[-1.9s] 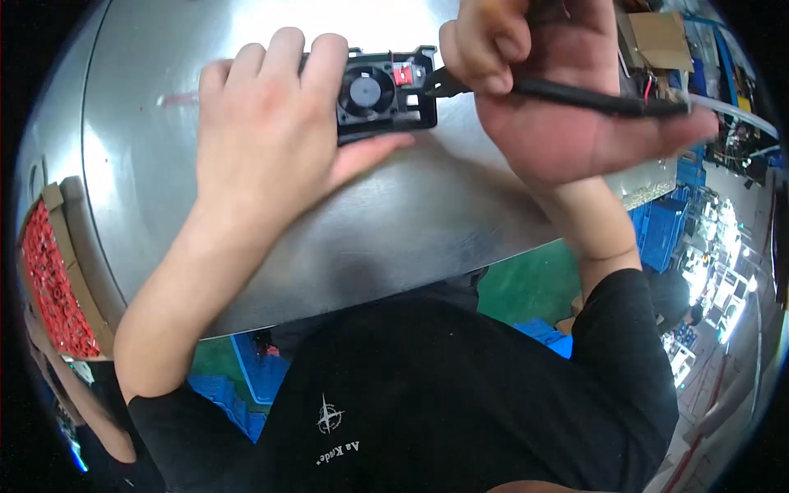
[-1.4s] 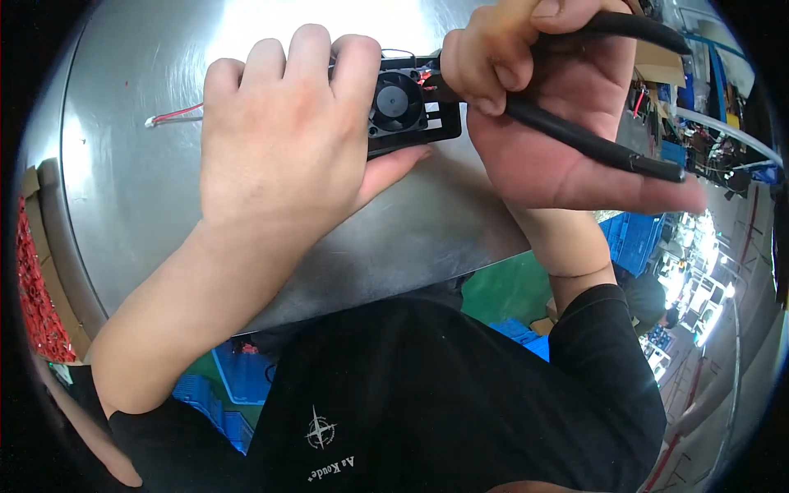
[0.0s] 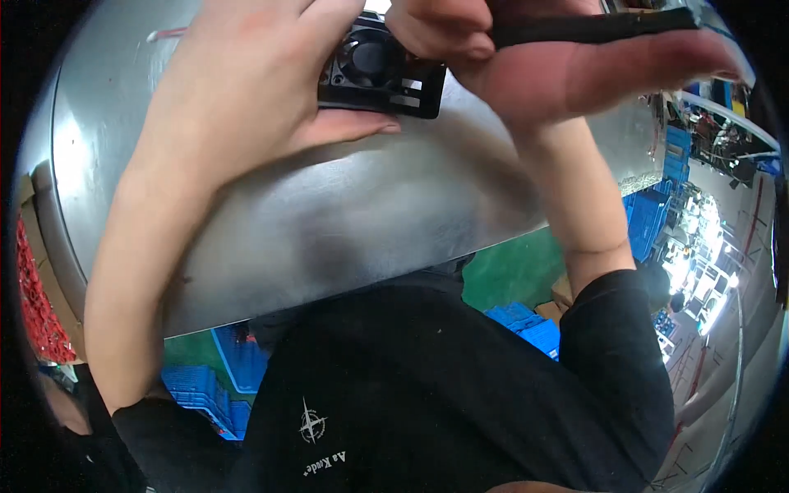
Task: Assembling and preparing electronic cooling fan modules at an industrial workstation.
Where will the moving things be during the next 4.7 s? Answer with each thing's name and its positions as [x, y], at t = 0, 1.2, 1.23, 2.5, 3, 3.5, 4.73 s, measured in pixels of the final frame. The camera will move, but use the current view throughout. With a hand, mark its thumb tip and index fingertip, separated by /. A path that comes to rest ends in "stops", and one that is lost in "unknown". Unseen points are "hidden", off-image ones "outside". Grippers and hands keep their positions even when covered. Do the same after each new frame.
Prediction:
black dual-fan module: [339, 59] [338, 88] [342, 90] [362, 97] [340, 109] [343, 114] [365, 115]
black-handled cutting pliers: [530, 27] [591, 65] [587, 73] [544, 31] [496, 78] [520, 78] [568, 93]
left hand: [360, 117]/[349, 13] [375, 134]/[341, 44] [376, 134]/[343, 41] [383, 132]/[347, 52] [349, 143]/[317, 58] [346, 155]/[352, 47] [360, 153]/[393, 45]
right hand: [712, 47]/outside [735, 184]/outside [725, 216]/outside unknown

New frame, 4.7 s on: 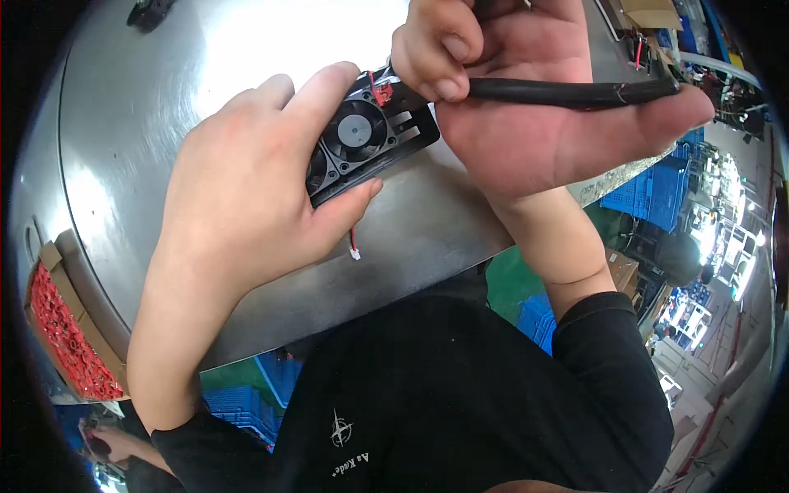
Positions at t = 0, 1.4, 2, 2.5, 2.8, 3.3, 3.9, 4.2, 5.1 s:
black dual-fan module: [335, 145] [351, 158] [355, 159] [359, 50] [372, 62] [365, 125] [350, 140] [349, 153] [379, 159]
black-handled cutting pliers: [505, 86] [511, 88] [545, 101] [575, 59] [563, 68] [454, 162] [383, 166] [380, 113] outside
left hand: [339, 179]/[346, 75] [358, 193]/[362, 88] [373, 197]/[368, 92] [318, 92]/[288, 3] [358, 109]/[314, 21] [382, 141]/[359, 83] [366, 150]/[336, 104] [350, 160]/[325, 128] [356, 159]/[324, 128]
right hand: [704, 144]/outside [683, 116]/outside [702, 147]/outside [727, 93]/outside [724, 113]/outside [534, 6]/[427, 37] [707, 74]/[330, 30] [728, 127]/[333, 53] outside/[437, 167]

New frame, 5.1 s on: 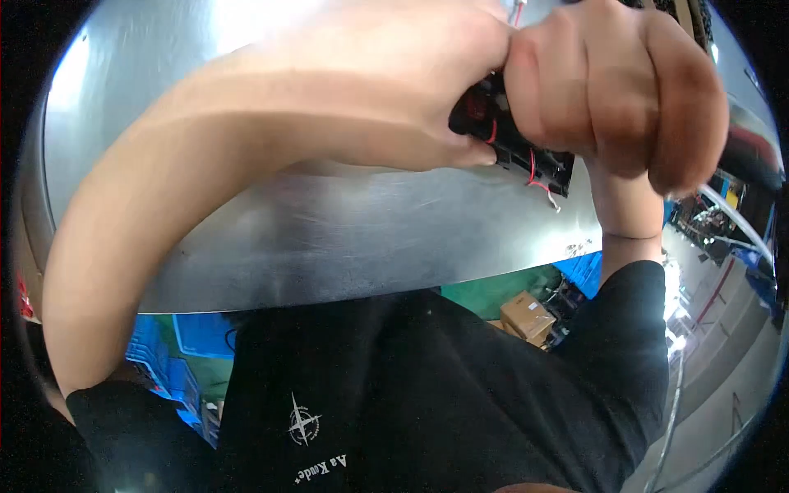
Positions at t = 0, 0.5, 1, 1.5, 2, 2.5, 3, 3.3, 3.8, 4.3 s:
black dual-fan module: [505, 129] [461, 130] [482, 74] [495, 106] [489, 96] [501, 88] [505, 90] [495, 93] [508, 93] [486, 102]
black-handled cutting pliers: [742, 150] [751, 236] [652, 160] [643, 180] [623, 208] [644, 187] [615, 140] [645, 189] [635, 208] [672, 244]
left hand: [485, 116]/[458, 67] [486, 124]/[463, 62] [457, 110]/[465, 22] [475, 127]/[498, 55] [478, 110]/[506, 51] [474, 111]/[507, 58] [478, 115]/[513, 61] [481, 119]/[511, 62] [473, 122]/[485, 47] [471, 128]/[469, 58]
right hand: [742, 141]/[657, 184] [772, 245]/[665, 236] unknown

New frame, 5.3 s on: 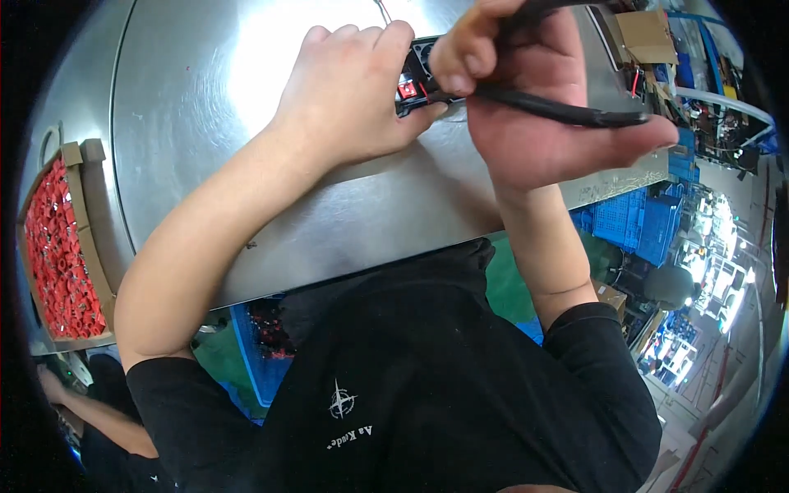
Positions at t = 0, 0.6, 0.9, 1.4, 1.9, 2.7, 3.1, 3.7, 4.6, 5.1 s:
black dual-fan module: [427, 76] [420, 73] [451, 62] [337, 282] [252, 320] hidden hidden hidden hidden hidden
black-handled cutting pliers: [524, 89] [501, 102] [532, 73] [542, 42] [530, 47] [479, 48] [474, 36] stops
black fan housing with round cutouts: hidden hidden hidden hidden hidden hidden hidden [241, 121] [192, 44] hidden
black fan module with long red wires: hidden hidden hidden hidden hidden hidden hidden hidden [532, 27] [494, 15]
left hand: [430, 105]/[396, 58] [409, 98]/[414, 46] [449, 100]/[411, 48] [334, 315]/[284, 284] [258, 319]/[235, 326] unknown
right hand: [666, 137]/[524, 2] [625, 222]/[469, 50] [671, 162]/[519, 16] [592, 18]/[536, 6] [578, 18]/[517, 5] [444, 87]/[474, 8] [466, 49]/outside [475, 44]/outside [476, 44]/outside [458, 44]/outside

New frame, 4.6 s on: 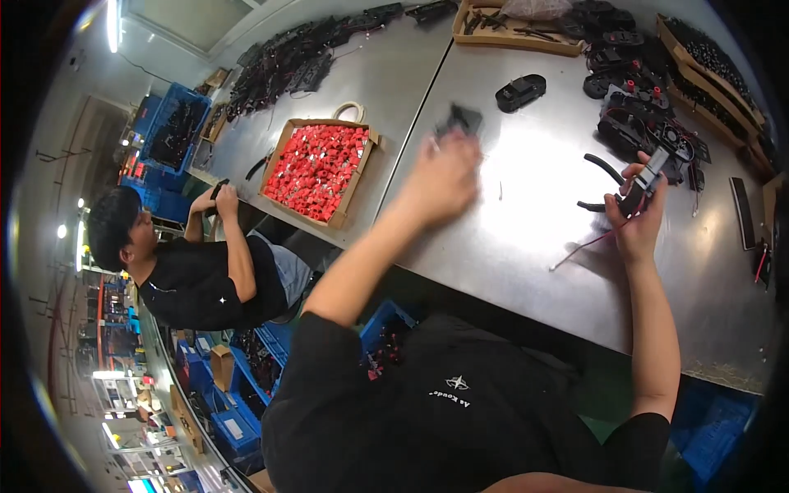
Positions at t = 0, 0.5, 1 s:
black fan housing with round cutouts: [459, 131] [369, 30] hidden
black fan module with long red wires: [644, 184] [620, 173] [569, 185]
left hand: [471, 181]/[473, 150] [303, 168]/[301, 158] [486, 140]/[487, 126]
right hand: [607, 193]/[642, 154] [596, 191]/[635, 155] [565, 217]/[585, 162]

